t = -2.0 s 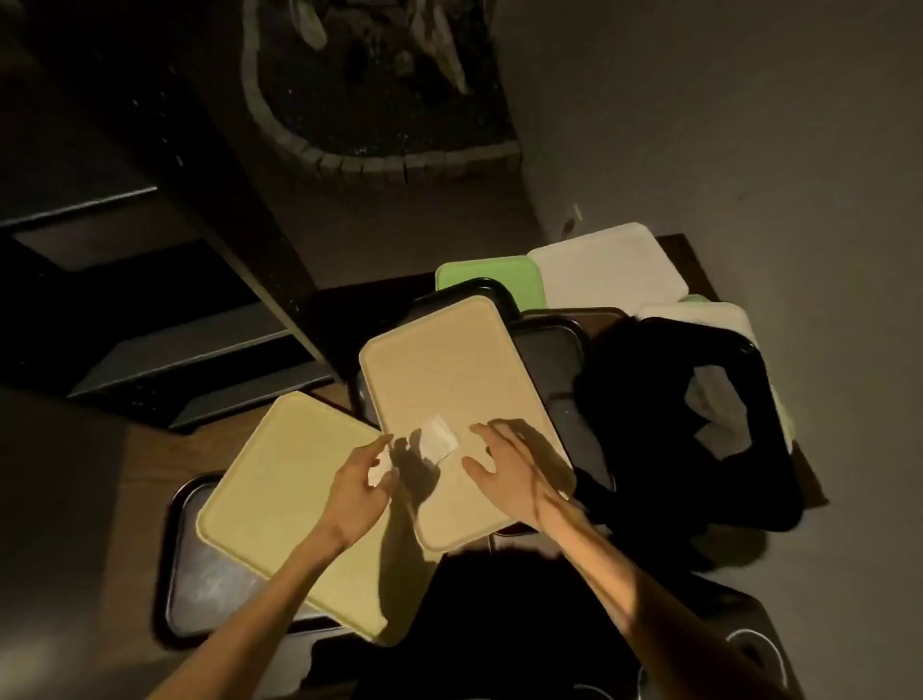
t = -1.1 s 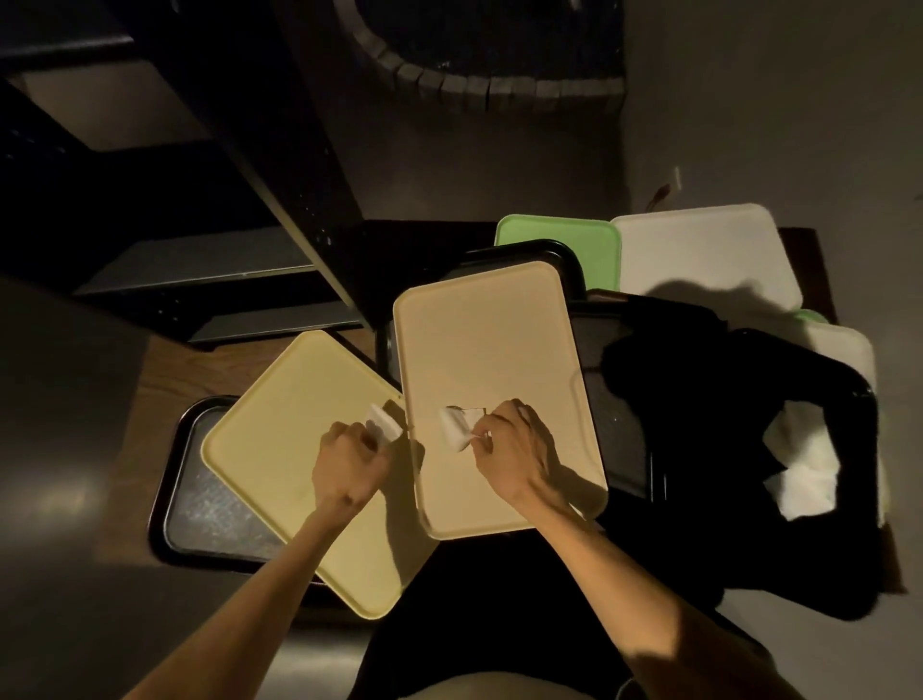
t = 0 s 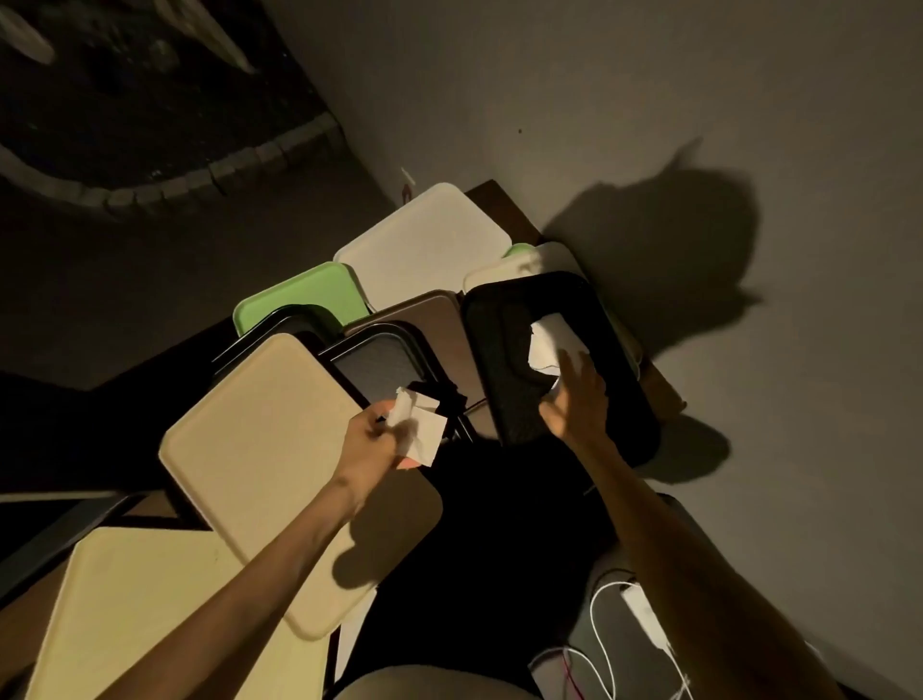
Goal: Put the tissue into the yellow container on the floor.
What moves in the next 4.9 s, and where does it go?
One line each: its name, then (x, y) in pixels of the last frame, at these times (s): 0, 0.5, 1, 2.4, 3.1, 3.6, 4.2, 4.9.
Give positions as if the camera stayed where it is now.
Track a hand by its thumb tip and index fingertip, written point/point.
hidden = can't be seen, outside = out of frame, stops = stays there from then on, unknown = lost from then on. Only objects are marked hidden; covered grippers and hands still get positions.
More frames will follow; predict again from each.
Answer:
small white tissue: (407, 408) (394, 435) (333, 443) outside outside outside hidden hidden
folded white tissue: (423, 434) (411, 461) (355, 466) outside outside outside hidden hidden
crumpled white tissue: (555, 346) (530, 362) (436, 360) outside outside outside outside hidden
left hand: (412, 420)/(412, 409) (399, 447)/(405, 439) (329, 467)/(344, 440) outside outside outside outside outside
right hand: (546, 403)/(561, 355) (543, 390)/(539, 383) (461, 378)/(462, 368) outside outside outside/(77, 690) outside outside

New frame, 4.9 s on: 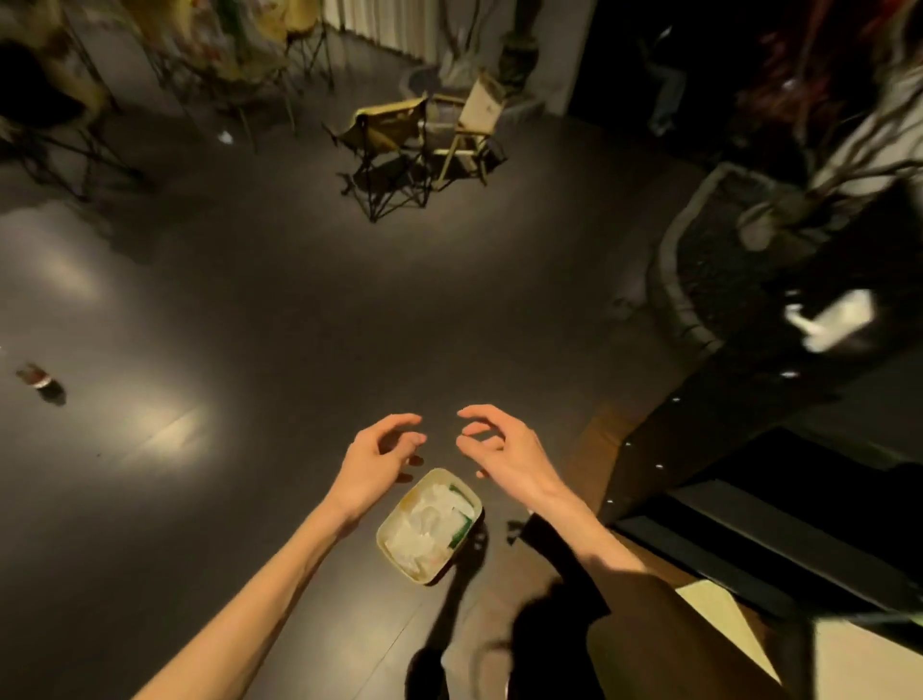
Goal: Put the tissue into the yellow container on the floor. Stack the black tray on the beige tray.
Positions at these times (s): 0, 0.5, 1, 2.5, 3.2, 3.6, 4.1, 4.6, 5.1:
beige tray: (870, 664) (870, 664) (870, 664) outside outside outside outside outside outside
left hand: (418, 439)/(424, 421) (710, 502)/(715, 479) outside outside outside outside outside outside outside
right hand: (460, 438)/(457, 415) (816, 560)/(799, 520) outside outside outside outside outside outside outside

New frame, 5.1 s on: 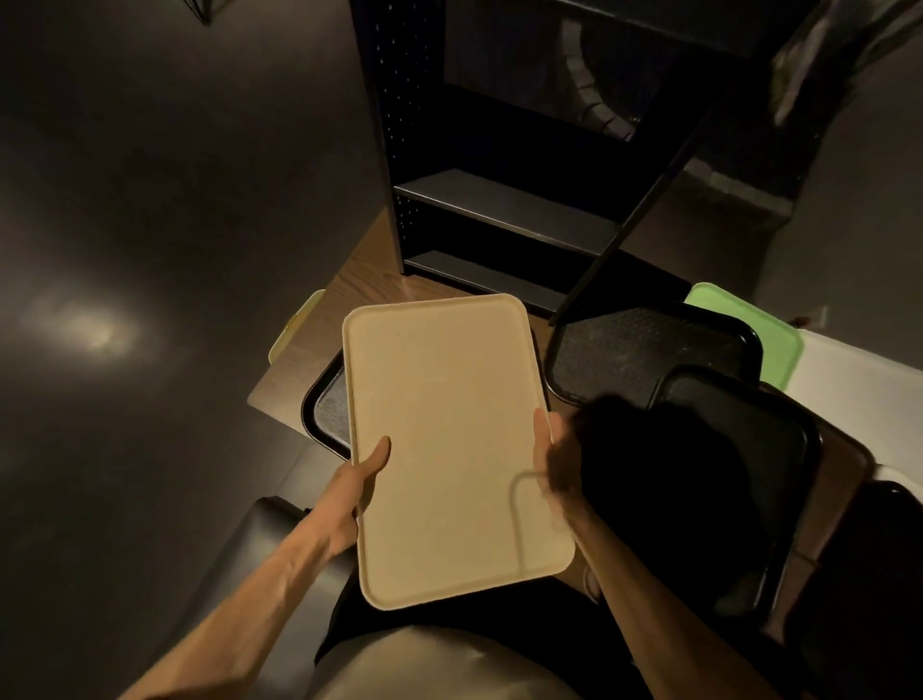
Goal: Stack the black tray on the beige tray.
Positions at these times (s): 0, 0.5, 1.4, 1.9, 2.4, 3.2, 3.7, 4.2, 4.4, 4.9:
beige tray: (453, 446) (351, 439) (342, 430) (379, 422) (396, 422) (410, 404) (439, 411) stops
scuffed black tray: (329, 407) (329, 407) (477, 417) (565, 378) (609, 405) (498, 444) (454, 426) (439, 423) stops
left hand: (391, 443)/(404, 453) (290, 432)/(270, 464) (285, 414)/(253, 456) (339, 392)/(326, 412) (366, 381)/(353, 392) (358, 396)/(361, 406) (365, 388)/(369, 397) (349, 428)/(362, 414) (345, 428)/(364, 415) (351, 423)/(366, 408)
right hand: (540, 412)/(536, 438) (473, 403)/(491, 368) (520, 375)/(525, 371) (641, 398)/(644, 410) (694, 432)/(690, 441) (574, 466)/(576, 470) (519, 457)/(531, 443) (494, 475)/(509, 439) (492, 471)/(509, 447) (493, 473)/(502, 467)

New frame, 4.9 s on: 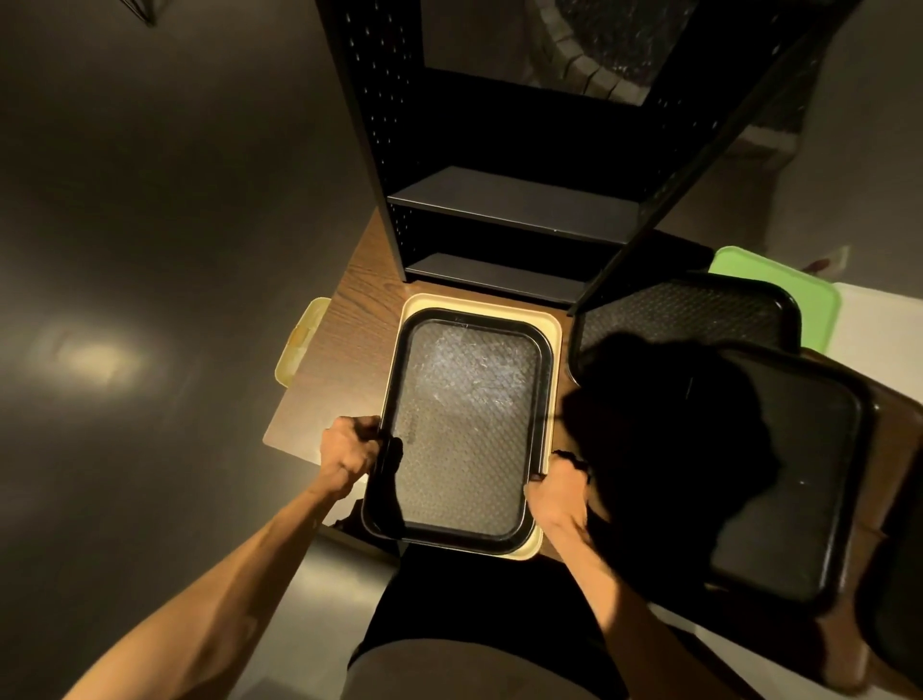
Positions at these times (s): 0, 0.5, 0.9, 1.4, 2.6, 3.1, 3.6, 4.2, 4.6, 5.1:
left hand: (375, 449)/(388, 430) (381, 452)/(382, 433) (385, 440)/(387, 438) (397, 437)/(405, 438) (397, 452)/(400, 446) (383, 448)/(384, 425) (372, 429)/(378, 415) (592, 405)/(610, 390) (708, 491)/(693, 459) (724, 485)/(700, 483)
right hand: (532, 485)/(540, 476) (535, 473)/(552, 452) (532, 477)/(553, 462) (538, 450)/(558, 444) (552, 471)/(561, 450) (546, 464)/(556, 445) (525, 464)/(536, 451) (703, 442)/(705, 429) (836, 531)/(841, 513) (902, 576)/outside

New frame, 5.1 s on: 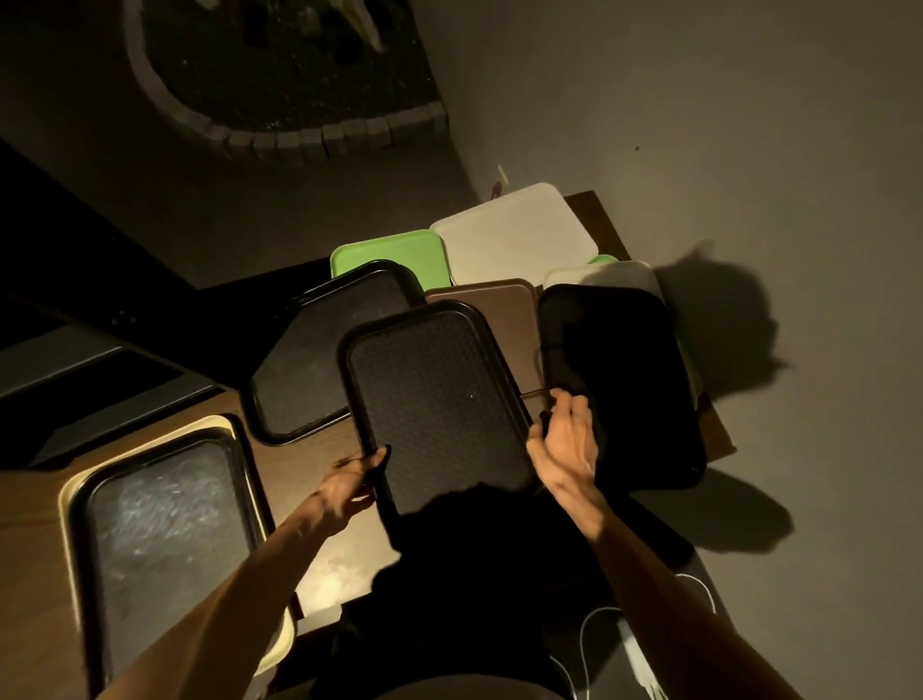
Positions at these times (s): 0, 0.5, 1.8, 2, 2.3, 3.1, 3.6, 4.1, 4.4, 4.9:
black textured tray: (437, 421) (434, 417) (414, 427) (418, 425) (432, 429) (335, 481) (262, 546) (222, 574) (192, 578) (202, 561)
black textured tray: (620, 387) (620, 384) (465, 413) (465, 414) (451, 426) (362, 468) (297, 530) (264, 558) (237, 554) (247, 532)
black tray: (329, 351) (329, 351) (329, 351) (329, 351) (329, 351) (329, 351) (329, 351) (337, 346) (348, 335) (398, 318)
left hand: (387, 452)/(388, 457) (384, 453)/(384, 446) (402, 452)/(395, 455) (404, 463)/(384, 453) (382, 477)/(371, 462) (268, 509)/(285, 524) (206, 566)/(204, 596) (165, 591)/(188, 605) (137, 594)/(151, 615) (136, 577)/(153, 608)
right hand: (538, 423)/(554, 396) (545, 421)/(560, 372) (431, 456)/(434, 422) (493, 435)/(518, 399) (504, 409)/(522, 403) (390, 413)/(392, 397) (352, 412)/(350, 411) (366, 390)/(366, 394) (379, 376)/(388, 367) (458, 324)/(446, 328)

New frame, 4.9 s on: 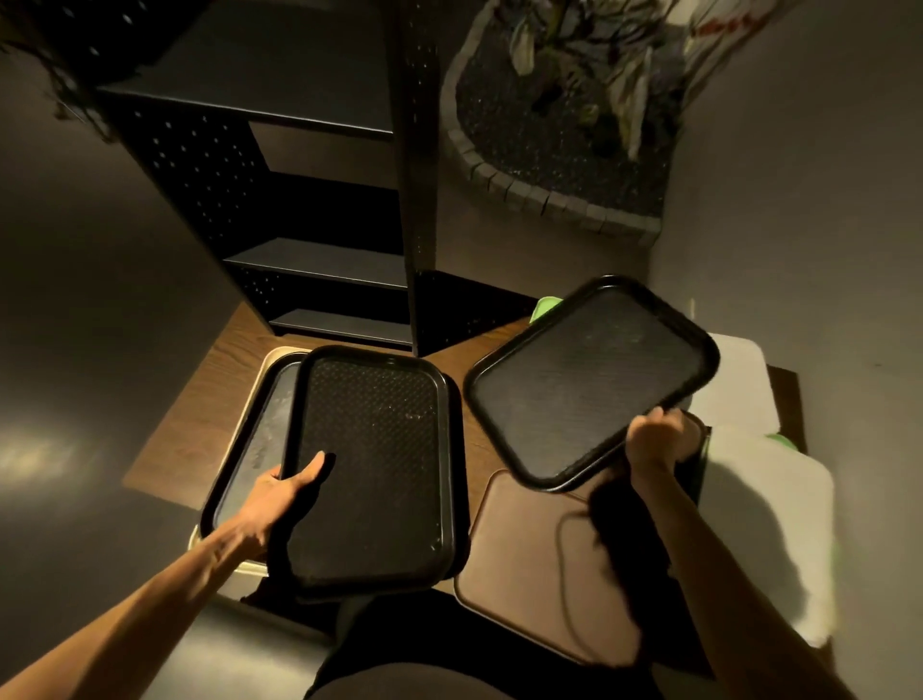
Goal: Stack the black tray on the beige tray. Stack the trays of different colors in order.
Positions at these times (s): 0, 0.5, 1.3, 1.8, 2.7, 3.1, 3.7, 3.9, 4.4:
black textured tray: (368, 471) (348, 465) hidden hidden hidden hidden hidden hidden hidden
black textured tray: (371, 468) (352, 463) hidden hidden hidden hidden hidden hidden hidden
black tray: (591, 382) (468, 466) (319, 482) (288, 453) (290, 453) (296, 459) stops
left hand: (330, 451)/(316, 479) (340, 436)/(341, 461) (274, 495)/(278, 496) (216, 452)/(213, 458) (219, 457)/(217, 453) (221, 461)/(219, 457) (224, 456)/(216, 451) (245, 441)/(239, 416) (402, 437)/(408, 430)
right hand: (654, 421)/(633, 416) (563, 438)/(560, 428) (411, 441)/(418, 446) (369, 460)/(374, 452) (361, 463)/(377, 449) (366, 469)/(378, 448) (363, 464)/(382, 451) (379, 457)/(392, 454) (496, 459)/(500, 454)

